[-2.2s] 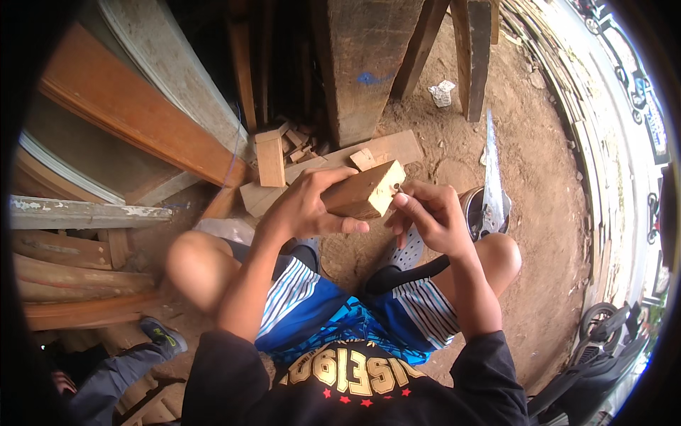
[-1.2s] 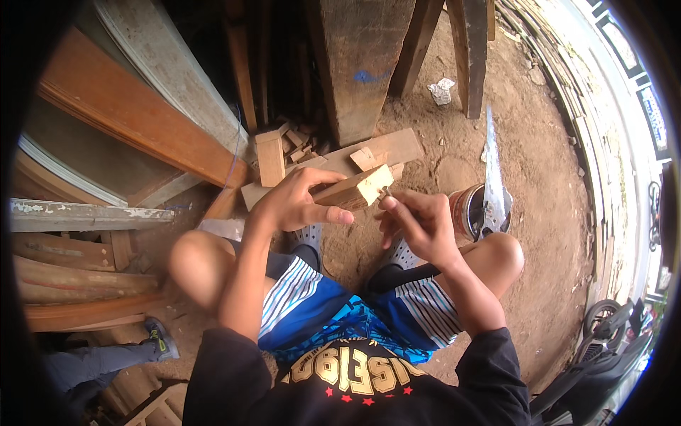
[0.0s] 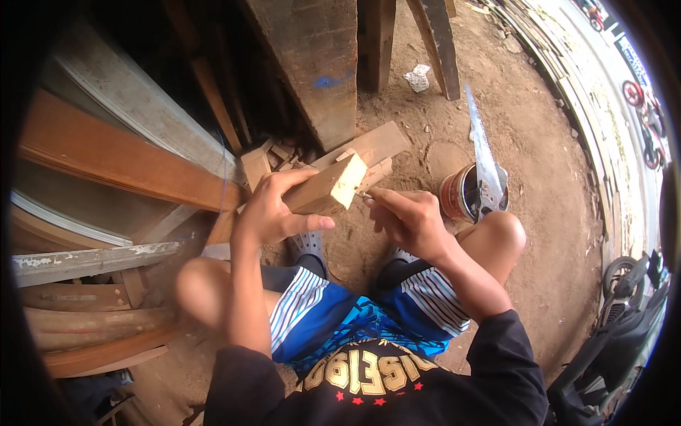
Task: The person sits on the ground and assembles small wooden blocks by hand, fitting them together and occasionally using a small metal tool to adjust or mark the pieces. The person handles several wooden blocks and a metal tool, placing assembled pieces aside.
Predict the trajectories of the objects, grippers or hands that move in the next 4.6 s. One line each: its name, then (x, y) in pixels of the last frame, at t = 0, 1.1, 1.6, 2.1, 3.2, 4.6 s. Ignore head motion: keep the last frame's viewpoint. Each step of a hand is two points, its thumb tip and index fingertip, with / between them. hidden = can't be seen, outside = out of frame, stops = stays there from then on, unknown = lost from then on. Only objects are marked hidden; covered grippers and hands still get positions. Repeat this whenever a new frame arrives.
notched wooden block: (327, 187) (265, 166) (272, 197) (280, 217) (301, 241) (321, 183)
thin metal nails: (363, 193) (399, 147) (438, 94) (419, 99) (415, 95) (384, 137)
left hand: (334, 230)/(321, 181) (212, 155)/(290, 152) (193, 215)/(316, 178) (204, 253)/(335, 202) (220, 288)/(346, 217) (355, 223)/(297, 154)
right hand: (371, 201)/(367, 200) (410, 151)/(397, 164) (451, 104)/(427, 116) (432, 109)/(413, 122) (423, 110)/(423, 104) (410, 139)/(401, 128)

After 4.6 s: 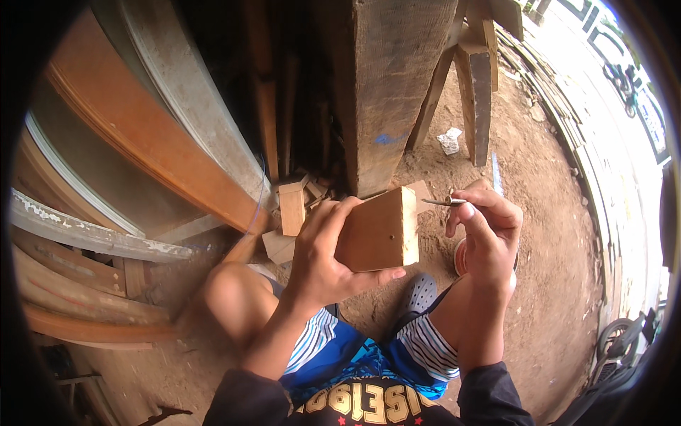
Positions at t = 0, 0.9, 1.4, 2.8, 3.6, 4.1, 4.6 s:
notched wooden block: (377, 231) (373, 226) (373, 231) (376, 240) (353, 236) stops
thin metal nails: (439, 202) (411, 219) (398, 225) (396, 238) (512, 251) hidden hidden
left hand: (400, 269)/(360, 201) (384, 259)/(346, 201) (384, 265)/(347, 206) (381, 269)/(351, 218) (363, 266)/(332, 218) (357, 264)/(332, 218) (356, 265)/(330, 217)
right hand: (459, 208)/(454, 197) (427, 226)/(433, 217) (414, 225)/(412, 216) (409, 242)/(403, 233) (517, 252)/(520, 245) (507, 253)/(510, 248) (503, 253)/(505, 249)

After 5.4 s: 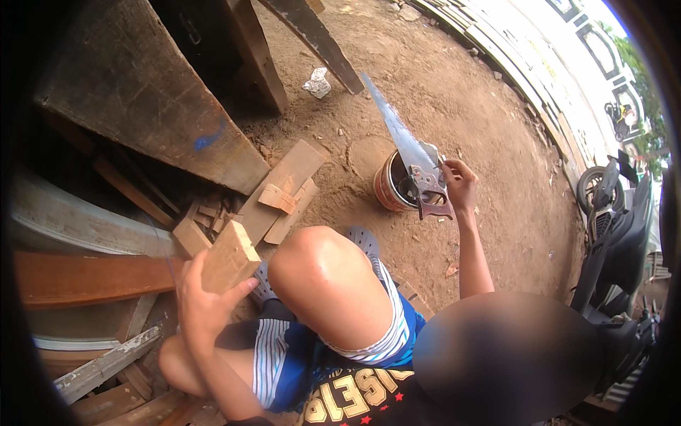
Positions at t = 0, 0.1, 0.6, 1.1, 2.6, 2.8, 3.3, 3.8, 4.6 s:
notched wooden block: (229, 258) (228, 258) (232, 257) (193, 243) (146, 306) (141, 344) (132, 313) (167, 245) (197, 240)
left hand: (250, 283)/(206, 251) (251, 284)/(207, 251) (252, 283)/(210, 250) (224, 268)/(188, 230) (116, 313)/(151, 277) (121, 364)/(167, 316) (119, 359)/(146, 279) (173, 234)/(169, 252) (217, 241)/(191, 250)
right hand: (442, 169)/(443, 165) (442, 179)/(442, 174) (416, 184)/(415, 179) (427, 181)/(426, 177) (265, 189)/(262, 179) (271, 179)/(270, 169) (268, 188)/(265, 176) (289, 196)/(286, 181) (304, 194)/(297, 177)

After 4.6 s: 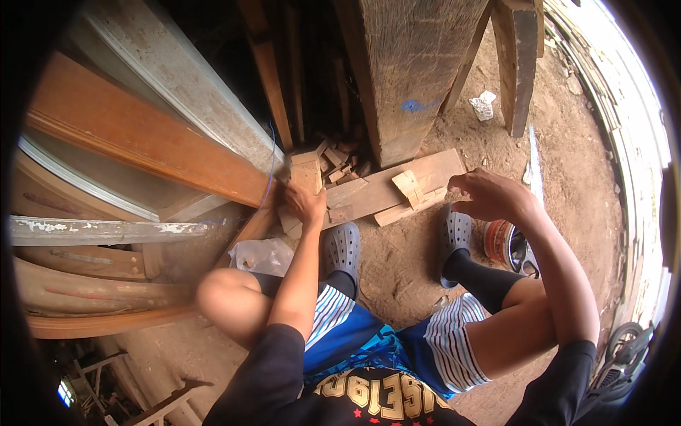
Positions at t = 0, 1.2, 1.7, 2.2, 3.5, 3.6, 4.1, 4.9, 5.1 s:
notched wooden block: (305, 177) (306, 171) (303, 196) (381, 196) (443, 148) (431, 144) (443, 99) (431, 114) (430, 122)
L-shaped wooden assembly: (306, 159) (306, 159) (306, 159) (306, 159) (334, 160) (327, 161) (274, 190) (303, 216) (305, 229)
left hand: (324, 189)/(294, 182) (287, 148)/(301, 155) (295, 180)/(302, 182) (393, 201)/(388, 171) (334, 171)/(315, 144) (326, 168)/(305, 140) (252, 195)/(219, 134) (261, 206)/(236, 127) (252, 171)/(248, 131)
right hand: (456, 207)/(454, 187) (458, 208)/(457, 189) (453, 207)/(453, 188) (419, 245)/(418, 180) (435, 209)/(439, 119) (432, 205)/(441, 106) (420, 198)/(413, 77) (428, 194)/(425, 98) (427, 189)/(424, 99)

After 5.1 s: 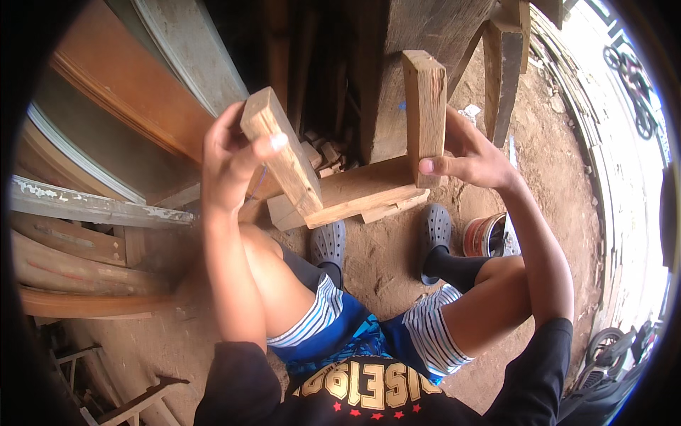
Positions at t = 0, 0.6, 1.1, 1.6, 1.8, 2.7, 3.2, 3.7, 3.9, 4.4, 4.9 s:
notched wooden block: (425, 117) (428, 121) (422, 124) (411, 127) (415, 128) (418, 131) (460, 126) (495, 122) (525, 121) (561, 126) (508, 138)
L-shaped wooden assembly: (317, 194) (327, 201) (328, 200) (312, 199) (314, 198) (318, 204) (335, 180) (317, 176) (321, 221) (337, 228) (348, 228)
left hand: (279, 136)/(272, 106) (268, 119)/(275, 111) (266, 115)/(276, 109) (256, 111)/(278, 114) (256, 115)/(278, 115) (270, 118)/(287, 121) (339, 202)/(298, 117) (350, 168)/(311, 115) (332, 155)/(325, 123) (290, 127)/(321, 125) (292, 118)/(329, 123)
right hand: (422, 169)/(420, 100) (426, 158)/(424, 105) (425, 156)/(426, 117) (418, 150)/(432, 118) (420, 155)/(436, 120) (426, 156)/(431, 135) (479, 158)/(442, 119) (516, 124)/(474, 116) (524, 136)/(502, 112) (585, 129)/(554, 109) (544, 136)/(515, 104)

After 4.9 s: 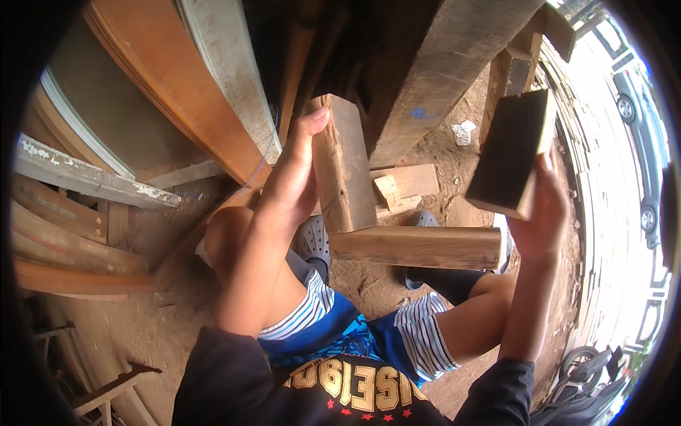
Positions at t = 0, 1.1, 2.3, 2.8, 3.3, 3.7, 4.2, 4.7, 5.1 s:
notched wooden block: (512, 153) (465, 180) (354, 212) (362, 226) (355, 205) (356, 204) (352, 205) (351, 205) (347, 198)
L-shaped wooden assembly: (367, 218) (345, 216) (337, 237) (330, 214) (325, 196) (329, 192) (328, 189) (339, 185) (335, 188)
left hand: (323, 105)/(349, 118) (315, 124)/(331, 119) (322, 190)/(328, 203) (306, 191)/(313, 199) (296, 182)/(305, 194) (296, 181)/(300, 194) (298, 173)/(292, 186) (336, 202)/(342, 162) (325, 205)/(337, 167)
right hand: (546, 155)/(521, 124) (451, 208)/(488, 115) (356, 204)/(344, 210) (372, 196)/(341, 204) (359, 171)/(336, 179) (368, 168)/(345, 176) (341, 206)/(350, 168) (340, 214)/(345, 176) (335, 209)/(350, 172)

